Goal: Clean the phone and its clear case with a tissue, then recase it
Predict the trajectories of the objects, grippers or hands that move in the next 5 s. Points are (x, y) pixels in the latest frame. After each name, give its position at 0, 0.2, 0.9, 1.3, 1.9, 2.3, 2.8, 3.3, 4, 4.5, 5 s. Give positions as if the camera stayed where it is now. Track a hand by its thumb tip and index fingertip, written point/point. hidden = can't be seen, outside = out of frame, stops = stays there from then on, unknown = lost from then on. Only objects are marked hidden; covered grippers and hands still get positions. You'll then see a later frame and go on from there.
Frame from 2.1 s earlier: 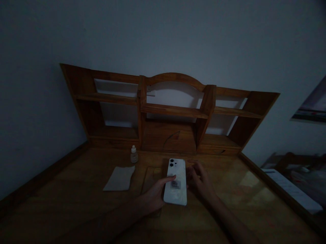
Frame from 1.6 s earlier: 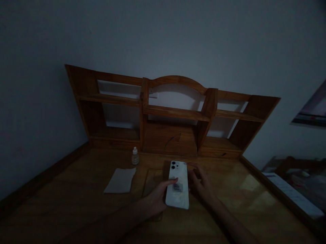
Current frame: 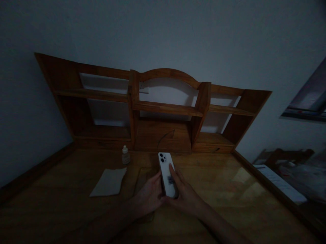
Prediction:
white smartphone: (168, 175) (167, 175) (166, 176) (168, 178) (181, 167) (185, 167) (184, 167) (184, 171) (186, 171) (180, 178) (170, 189)
clear phone case: (144, 190) (144, 190) (144, 190) (144, 190) (144, 190) (144, 190) (144, 190) (143, 194) (148, 193) (158, 190) (164, 192)
right hand: (165, 201)/(172, 166) (167, 199)/(171, 167) (169, 191)/(168, 170) (172, 190)/(168, 171) (189, 164)/(186, 166) (188, 166)/(187, 165) (188, 166)/(183, 162) (190, 164)/(177, 165) (192, 162)/(180, 165) (179, 178)/(175, 170) (175, 183)/(173, 179)

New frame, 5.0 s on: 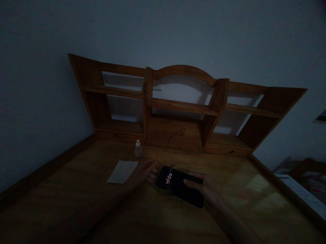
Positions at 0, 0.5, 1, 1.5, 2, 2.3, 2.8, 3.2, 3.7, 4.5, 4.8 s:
white smartphone: (180, 186) (177, 187) (176, 187) (177, 188) (177, 188) (177, 188) (176, 188) (178, 195) (177, 196) (178, 193) (177, 195)
clear phone case: (173, 187) (172, 188) (172, 190) (175, 189) (175, 190) (176, 190) (176, 189) (178, 196) (176, 197) (178, 193) (177, 196)
left hand: (158, 162)/(158, 166) (158, 162)/(158, 165) (161, 162)/(164, 168) (164, 165)/(167, 166) (168, 184)/(166, 166) (170, 181)/(166, 169) (169, 181)/(167, 166) (170, 183)/(170, 167) (171, 179)/(171, 171) (171, 187)/(172, 180) (170, 189)/(172, 181)
right hand: (185, 181)/(183, 176) (183, 182)/(181, 179) (183, 182)/(180, 179) (182, 182)/(183, 182) (182, 180)/(182, 184) (182, 180)/(179, 178) (185, 177)/(186, 183) (193, 170)/(192, 177) (180, 186)/(175, 188) (182, 181)/(179, 182) (181, 181)/(175, 181)

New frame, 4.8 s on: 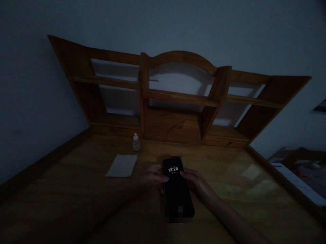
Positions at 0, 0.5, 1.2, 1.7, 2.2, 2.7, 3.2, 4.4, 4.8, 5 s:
white smartphone: (177, 186) (177, 191) (176, 181) (177, 179) (177, 178) (176, 177) (176, 177) (176, 172) (175, 170) (174, 170)
clear phone case: (177, 187) (177, 192) (176, 181) (177, 180) (177, 179) (176, 178) (176, 177) (176, 173) (175, 171) (174, 170)
left hand: (170, 180)/(171, 173) (170, 183)/(171, 175) (169, 169)/(170, 167) (170, 172)/(169, 162) (169, 177)/(169, 162) (169, 175)/(165, 161) (171, 176)/(170, 164) (171, 180)/(170, 163) (170, 178)/(166, 160) (170, 177)/(166, 159)
right hand: (181, 173)/(175, 173) (181, 173)/(178, 176) (180, 173)/(176, 175) (181, 172)/(178, 174) (181, 171)/(177, 174) (180, 173)/(176, 169) (180, 174)/(175, 170) (182, 169)/(178, 165) (179, 180)/(177, 161) (179, 181)/(176, 164)

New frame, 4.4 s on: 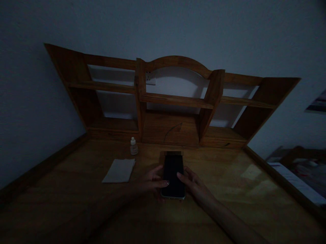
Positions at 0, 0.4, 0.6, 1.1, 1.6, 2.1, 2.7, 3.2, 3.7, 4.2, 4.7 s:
white smartphone: (173, 176) (173, 173) (172, 173) (172, 173) (172, 173) (172, 173) (172, 173) (172, 172) (172, 173) (171, 178) (173, 184)
clear phone case: (173, 176) (173, 174) (172, 174) (172, 174) (172, 174) (172, 174) (172, 174) (172, 173) (172, 174) (171, 179) (173, 185)
left hand: (169, 184)/(168, 167) (168, 182)/(164, 163) (168, 180)/(163, 163) (168, 181)/(163, 163) (167, 177)/(164, 163) (167, 177)/(164, 163) (167, 177)/(163, 162) (167, 178)/(163, 162) (168, 183)/(163, 163) (167, 176)/(167, 170) (168, 177)/(169, 178)
right hand: (179, 173)/(175, 168) (177, 183)/(175, 164) (176, 185)/(174, 167) (176, 184)/(174, 168) (176, 184)/(174, 167) (177, 184)/(174, 168) (177, 184)/(174, 168) (177, 185)/(175, 167) (177, 184)/(174, 168) (177, 182)/(176, 173) (180, 174)/(181, 185)

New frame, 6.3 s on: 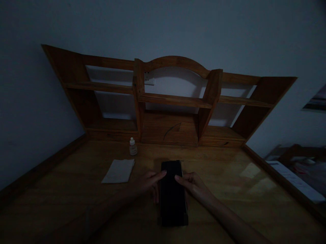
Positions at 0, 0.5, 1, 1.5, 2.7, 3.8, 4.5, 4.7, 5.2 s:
left hand: (167, 170)/(164, 190) (167, 171)/(166, 189) (166, 172)/(165, 190) (169, 179)/(165, 190) (168, 180)/(164, 193) (169, 181)/(165, 194) (169, 181)/(171, 175) (168, 178)/(166, 168) (167, 179)/(165, 168)
right hand: (177, 176)/(178, 191) (178, 175)/(181, 193) (179, 174)/(181, 192) (178, 175)/(184, 191) (177, 175)/(185, 192) (178, 172)/(178, 178) (178, 173)/(178, 180) (180, 172)/(179, 178) (181, 170)/(180, 180)

